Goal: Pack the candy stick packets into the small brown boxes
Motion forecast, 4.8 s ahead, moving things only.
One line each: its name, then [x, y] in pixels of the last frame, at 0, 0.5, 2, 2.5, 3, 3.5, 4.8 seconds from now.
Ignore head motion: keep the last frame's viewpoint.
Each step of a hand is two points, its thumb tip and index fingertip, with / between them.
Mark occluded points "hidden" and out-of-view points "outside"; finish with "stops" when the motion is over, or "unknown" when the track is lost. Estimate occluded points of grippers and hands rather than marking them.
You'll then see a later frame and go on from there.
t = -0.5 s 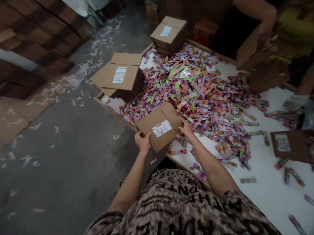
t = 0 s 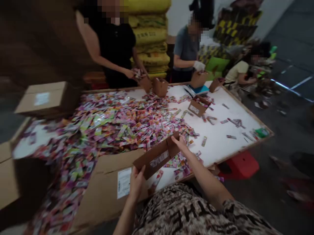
small brown labelled box: [157, 157] [170, 159] [174, 170] [168, 170] [163, 170] [160, 159] [159, 154]
bunch of candy stick packets: hidden hidden hidden hidden [167, 132] [174, 130] [166, 133]
right hand: [170, 138]/[173, 135] [180, 155]/[182, 146] [176, 163]/[175, 166] [150, 127]/[148, 118] [166, 130]/[166, 126] [173, 122]/[178, 119] [164, 127]/[166, 127]

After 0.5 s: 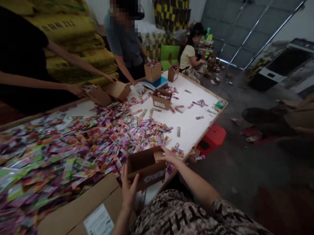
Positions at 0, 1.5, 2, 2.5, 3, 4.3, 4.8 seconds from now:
small brown labelled box: [146, 168] [155, 178] [150, 180] [145, 182] [139, 171] [136, 168] [147, 158]
bunch of candy stick packets: hidden hidden hidden [137, 140] [146, 133] [138, 141] [123, 146]
right hand: [155, 160]/[156, 149] [153, 171]/[153, 174] [114, 143]/[108, 134] [135, 138]/[134, 134] [142, 126]/[147, 120] [132, 136]/[135, 134] [135, 152]/[126, 148]

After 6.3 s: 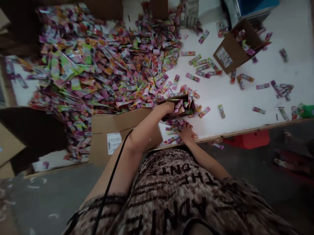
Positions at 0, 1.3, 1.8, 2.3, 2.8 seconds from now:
small brown labelled box: [178, 108] [173, 111] [177, 113] [228, 95] hidden
bunch of candy stick packets: [181, 106] [170, 112] [175, 114] [230, 91] hidden
left hand: [173, 111]/[174, 107] [161, 117]/[160, 99] [155, 107]/[159, 108] [203, 93]/[200, 91] [110, 136]/[107, 136]
right hand: [177, 131]/[184, 123] [170, 118]/[166, 116] [185, 122]/[179, 117] [224, 104]/[223, 100] [183, 81]/[183, 78]

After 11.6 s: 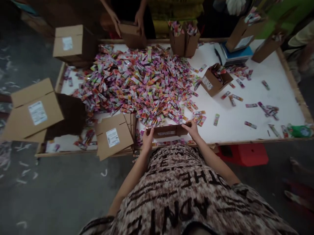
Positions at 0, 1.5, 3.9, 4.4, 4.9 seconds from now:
small brown labelled box: [168, 131] [177, 139] [166, 122] stops
bunch of candy stick packets: hidden hidden [155, 105] [150, 104] [152, 112]
left hand: [153, 128]/[152, 129] [174, 139]/[176, 140] [158, 121]/[151, 117] [142, 109]/[138, 105] [142, 105]/[140, 102]
right hand: [183, 125]/[187, 124] [183, 140]/[179, 140] [165, 108]/[164, 106] [165, 108]/[168, 108] [156, 120]/[157, 119]

